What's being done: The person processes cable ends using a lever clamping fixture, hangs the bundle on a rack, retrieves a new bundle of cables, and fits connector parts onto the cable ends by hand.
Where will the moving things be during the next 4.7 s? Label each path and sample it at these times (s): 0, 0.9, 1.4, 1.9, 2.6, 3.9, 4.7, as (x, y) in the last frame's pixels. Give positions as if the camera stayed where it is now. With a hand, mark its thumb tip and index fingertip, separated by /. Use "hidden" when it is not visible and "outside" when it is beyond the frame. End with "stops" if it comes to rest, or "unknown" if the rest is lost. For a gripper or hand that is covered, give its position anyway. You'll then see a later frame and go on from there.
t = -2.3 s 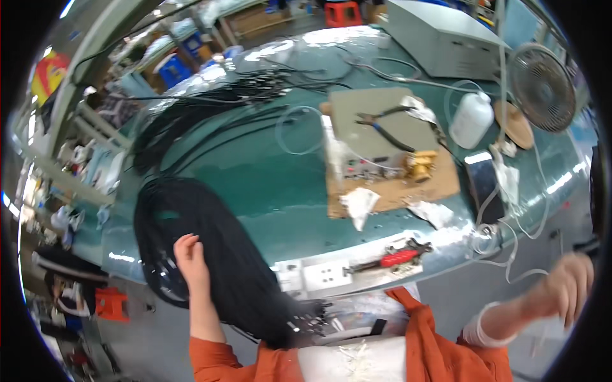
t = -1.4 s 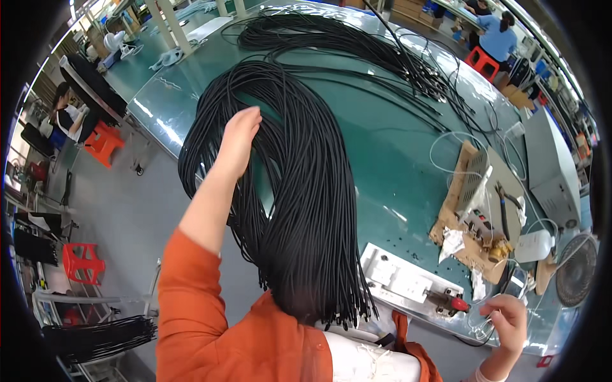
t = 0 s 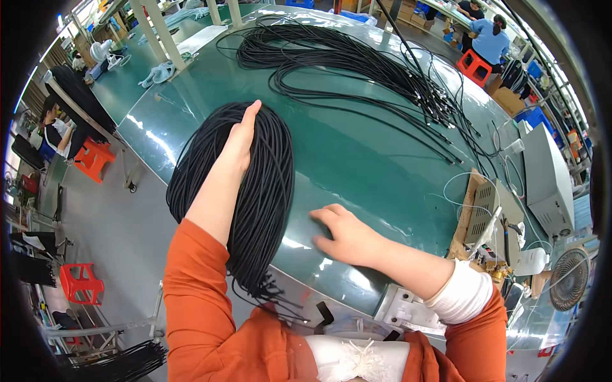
bundle of black cables: (256, 186) (217, 242) outside outside outside hidden hidden
left hand: (256, 103)/(263, 119) (167, 238)/(200, 189) outside outside outside unknown
right hand: (318, 241)/(315, 216) (331, 243)/(329, 220) (332, 228)/(329, 207) (348, 216)/(339, 197) (154, 322)/(154, 323) unknown

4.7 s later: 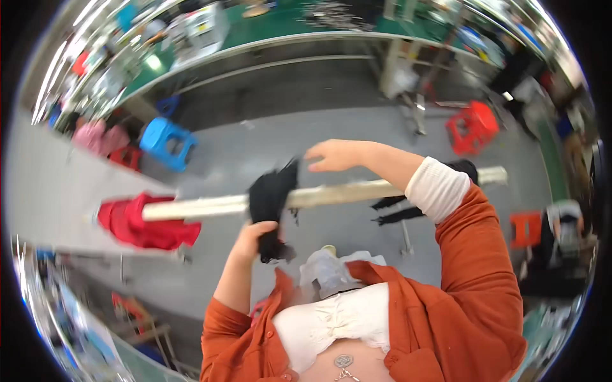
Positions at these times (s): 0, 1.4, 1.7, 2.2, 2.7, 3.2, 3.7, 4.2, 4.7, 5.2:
bundle of black cables: (271, 202) hidden hidden hidden hidden hidden hidden hidden (292, 237) (292, 237)
bundle of black cables: hidden (554, 293) (554, 293) (554, 293) (553, 313) (560, 307) hidden (553, 318) (527, 322) (500, 368)
left hand: (269, 225)/(280, 227) (461, 214)/(459, 213) (525, 250)/(523, 250) unknown
right hand: (316, 171)/(311, 162) (514, 324)/(512, 323) (538, 312)/(537, 312) (570, 282)/(569, 293) (575, 287)/(572, 296) unknown

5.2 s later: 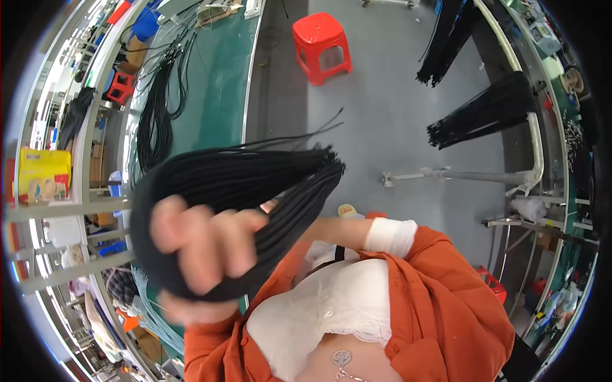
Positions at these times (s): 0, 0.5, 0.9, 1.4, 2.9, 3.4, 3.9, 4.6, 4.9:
bundle of black cables: (234, 191) (148, 163) (173, 90) (210, 79) (212, 61) stops
few loose black cables: (182, 81) (182, 81) (182, 81) (182, 81) (183, 85) (159, 114) (178, 98) (160, 107) (161, 98)
left hand: (193, 323)/(160, 234) (24, 230)/(22, 217) (62, 170)/(62, 162) (208, 163)/(218, 169) (232, 117)/(237, 126) stops
right hand: (267, 228)/(258, 205) (195, 104)/(190, 93) (190, 57)/(186, 54) (225, 53)/(221, 55) (184, 87)/(169, 93) (158, 117)/(146, 117) (174, 91)/(171, 89) (167, 120)/(162, 123) (178, 116)/(176, 119)

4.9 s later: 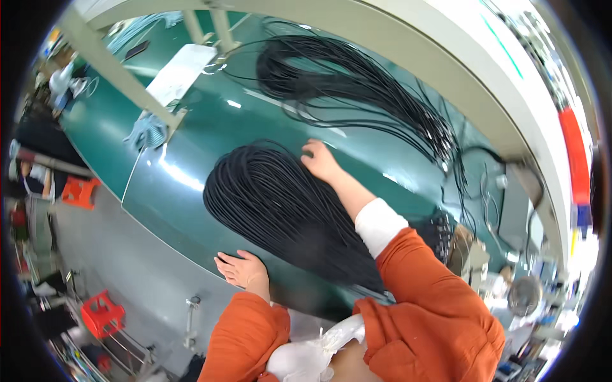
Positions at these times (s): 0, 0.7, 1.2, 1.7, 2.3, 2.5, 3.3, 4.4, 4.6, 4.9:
left hand: (238, 251)/(218, 253) (266, 247)/(261, 243) (334, 321)/(345, 315) (341, 313)/(351, 311) (352, 321)/(364, 312) (351, 324)/(361, 316) (353, 321)/(368, 313) (362, 325)/(376, 315) (358, 325)/(373, 316) (353, 325)/(370, 316)
right hand: (305, 154)/(307, 146) (372, 350)/(370, 346) (362, 337)/(360, 337) (383, 338)/(381, 337) (390, 338)/(388, 337) (383, 342)/(381, 341) (395, 328)/(393, 327) (449, 329)/(452, 328) (464, 329)/(467, 328) (476, 329)/(479, 328)

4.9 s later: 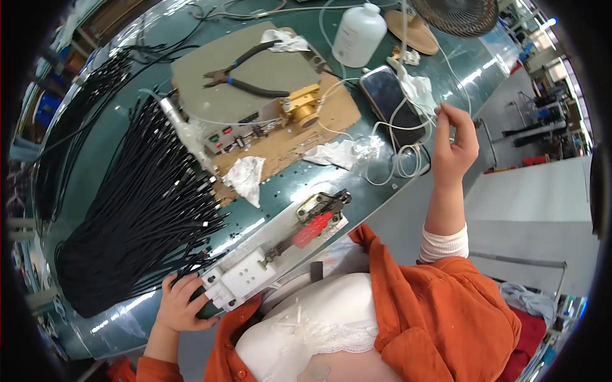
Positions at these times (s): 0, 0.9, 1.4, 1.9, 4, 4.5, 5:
bundle of black cables: (134, 220) (134, 220) (134, 220) (134, 220) (134, 220) (136, 223) (118, 195)
white wired earphones: (406, 158) (385, 152) (379, 154) (402, 190) (411, 210) (425, 200) (425, 200)
left hand: (215, 319)/(209, 298) (214, 316)/(204, 292) (227, 328)/(226, 327) (382, 168)/(387, 180) (178, 294)/(174, 287) (150, 281)/(127, 254) (139, 211)/(131, 173)
right hand: (441, 115)/(441, 106) (398, 125)/(396, 116) (371, 139)/(365, 133) (417, 221)/(400, 226) (518, 308)/(536, 292) (350, 238)/(348, 231) (320, 246)/(327, 215)

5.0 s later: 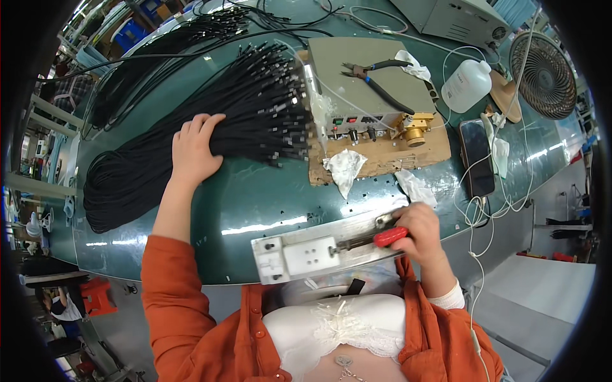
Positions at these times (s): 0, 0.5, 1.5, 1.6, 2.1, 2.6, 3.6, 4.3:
bundle of black cables: (196, 134) (191, 128) (216, 121) stops
clamping fixture with red lever: (330, 245) (311, 252) stops
left hand: (213, 156)/(223, 118) (229, 154)/(233, 129) (315, 193)/(321, 175) (312, 193)/(317, 177) (312, 179)/(314, 162) (310, 176)/(314, 160) (313, 188)/(321, 173) (318, 187)/(320, 171)
right hand: (384, 253)/(398, 229) (350, 223)/(353, 202) (358, 185)/(348, 173) (355, 195)/(347, 183) (339, 160)/(338, 156) (339, 161)/(337, 157) (342, 179)/(341, 173) (338, 171)/(340, 167)

